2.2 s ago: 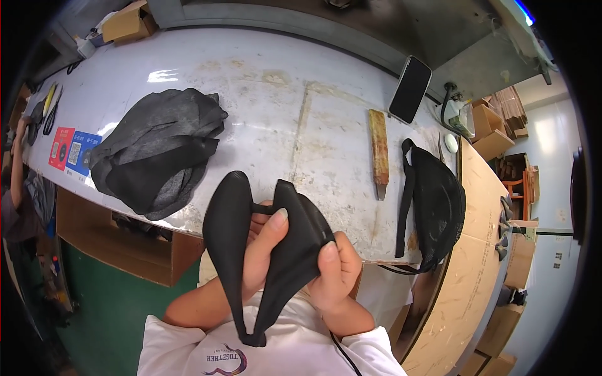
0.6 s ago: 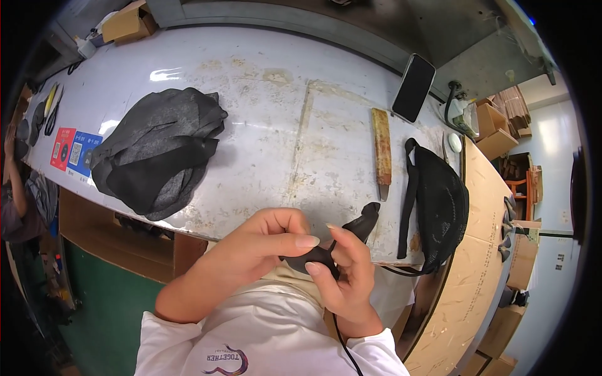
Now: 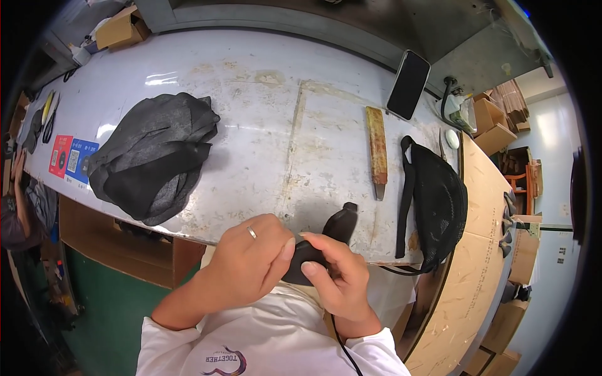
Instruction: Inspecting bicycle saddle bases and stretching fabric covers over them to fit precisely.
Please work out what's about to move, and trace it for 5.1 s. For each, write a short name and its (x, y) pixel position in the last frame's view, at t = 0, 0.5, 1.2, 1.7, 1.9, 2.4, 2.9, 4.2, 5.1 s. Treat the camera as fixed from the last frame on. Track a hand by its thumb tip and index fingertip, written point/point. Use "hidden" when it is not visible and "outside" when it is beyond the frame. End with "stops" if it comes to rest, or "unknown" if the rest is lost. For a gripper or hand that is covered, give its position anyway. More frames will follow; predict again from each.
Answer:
black fabric-covered saddle: (318, 250) (304, 275) (308, 259) (320, 260) (326, 251) (327, 245) (356, 243) hidden hidden
left hand: (293, 243)/(286, 246) (289, 251)/(282, 266) (297, 230)/(291, 253) (313, 235)/(297, 247) (325, 250)/(321, 257) (329, 248)/(327, 237) (292, 229)/(304, 248) (259, 217)/(273, 247) (283, 228)/(273, 242)
right hand: (306, 263)/(308, 235) (317, 268)/(317, 218) (321, 253)/(334, 197) (346, 235)/(346, 194) (357, 231)/(362, 192) (354, 219)/(349, 188) (448, 231)/(416, 230) (358, 277)/(353, 271) (501, 245)/(498, 247)

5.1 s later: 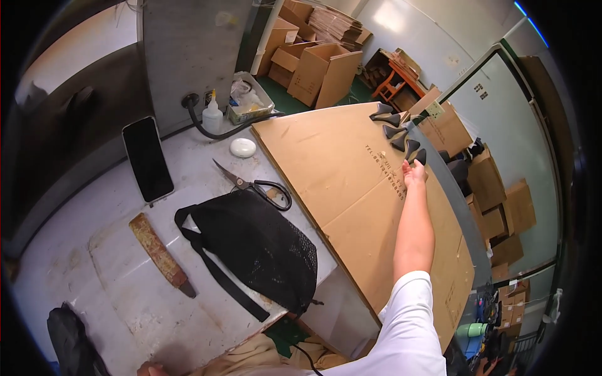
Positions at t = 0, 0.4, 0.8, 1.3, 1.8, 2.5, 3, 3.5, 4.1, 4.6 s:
black split saddle base: (416, 153) (418, 152) (448, 142) (416, 161) (155, 368) (150, 325) (177, 366) (159, 358) (159, 358) (153, 358)
right hand: (414, 159)/(413, 162) (417, 154)/(412, 157) (426, 154)/(423, 158) (404, 198)/(396, 209) (238, 375)/(248, 366) outside (235, 375)/(230, 372) (299, 328)/(304, 326) (280, 358)/(289, 355) (211, 373)/(180, 359)

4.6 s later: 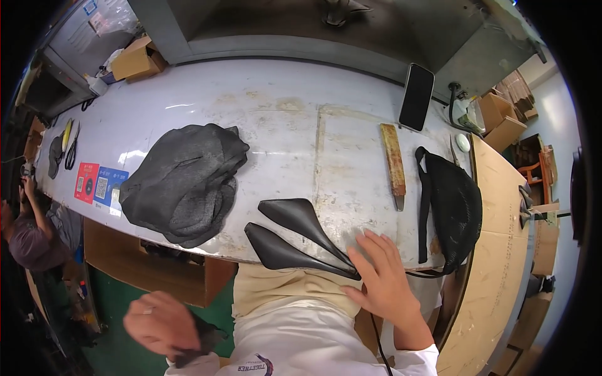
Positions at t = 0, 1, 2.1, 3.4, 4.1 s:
black fabric saddle cover: (199, 340) (349, 334) (354, 334) (370, 320) (379, 331)
left hand: (182, 358)/(182, 346) (337, 353)/(336, 342) (344, 347)/(341, 334) (341, 354)/(338, 343) (316, 360)/(328, 339)
right hand: (354, 283)/(357, 253) (350, 354)/(363, 343) (370, 337)/(379, 324) (391, 349)/(371, 330) (410, 344)/(407, 338)

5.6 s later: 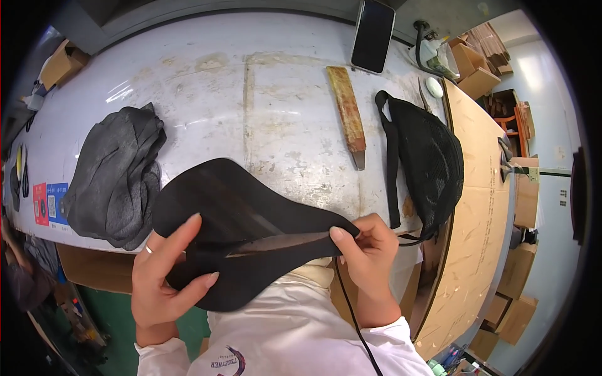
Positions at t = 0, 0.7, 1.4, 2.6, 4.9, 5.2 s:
black split saddle base: (235, 230) (235, 230) (225, 227) (316, 274) (403, 316) (418, 248)
black fabric saddle cover: (240, 235) (230, 226) (224, 219) (243, 349) (356, 346) (360, 347)
left hand: (206, 279)/(193, 221) (195, 266)/(170, 200) (192, 251)/(168, 194) outside (289, 305)/(294, 299) (287, 304)/(291, 299)
right hand: (337, 230)/(351, 237) (315, 225)/(324, 226) (311, 223)/(321, 224) (355, 281)/(306, 244) (318, 299)/(334, 308) (327, 316)/(326, 316)

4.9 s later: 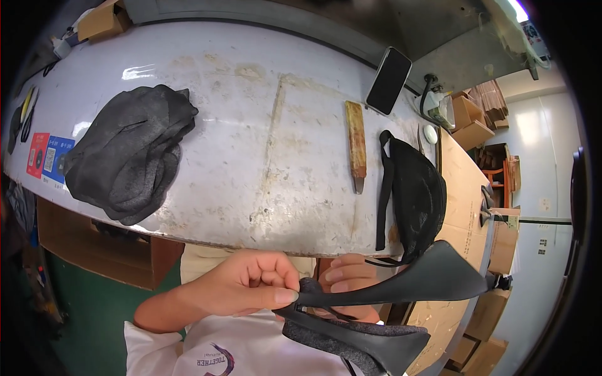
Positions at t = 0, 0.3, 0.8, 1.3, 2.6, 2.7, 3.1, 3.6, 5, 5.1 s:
black split saddle base: (395, 305) (407, 250) (398, 288) (392, 297) (378, 278) (366, 260) (374, 269) (370, 249) (331, 260) (333, 259)
black fabric saddle cover: (348, 340) (351, 342) (356, 336) (346, 335) (349, 323) (346, 311) (346, 320) (354, 297) (348, 273) (350, 270)
left hand: (290, 296)/(294, 293) (289, 295)/(292, 292) (292, 295)/(294, 293) (293, 312)/(297, 297) (287, 308)/(316, 275) (284, 306)/(311, 271) (272, 308)/(298, 283) (288, 316)/(311, 281) (295, 275)/(278, 209) (302, 279)/(280, 212)
right hand: (311, 298)/(329, 303) (318, 315)/(320, 312) (311, 314)/(316, 309) (306, 310)/(317, 305) (313, 299)/(314, 287) (323, 289)/(324, 279) (334, 287)/(319, 276) (344, 276)/(327, 264) (265, 309)/(272, 246) (264, 299)/(271, 235)

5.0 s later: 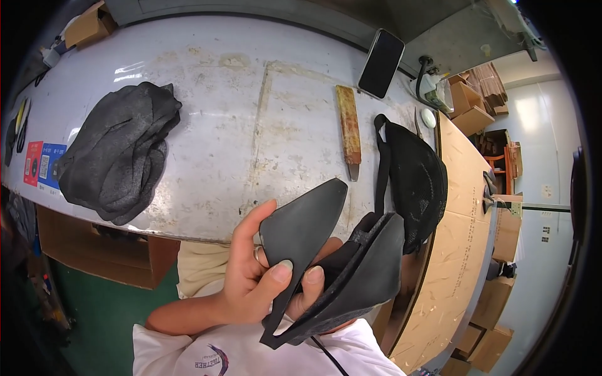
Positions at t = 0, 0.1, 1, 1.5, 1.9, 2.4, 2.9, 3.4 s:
black split saddle base: (325, 254) (327, 253) (296, 287) (283, 298) (285, 305) (286, 311) (304, 273) (297, 228)
black fabric saddle cover: (343, 268) (345, 264) (293, 333) (295, 312) (282, 319) (280, 322) (311, 285) (313, 243)
left hand: (285, 270)/(267, 201) (293, 274)/(268, 204) (262, 287)/(275, 227) (280, 297)/(300, 236) (290, 300)/(299, 270) (289, 307)/(296, 279) (279, 284)/(283, 225) (267, 276)/(216, 176)
right hand: (255, 306)/(263, 239) (253, 296)/(261, 228) (319, 292)/(330, 276) (291, 302)/(304, 298) (293, 311)/(306, 298) (300, 314)/(306, 295) (300, 283)/(347, 219) (330, 282)/(316, 270)

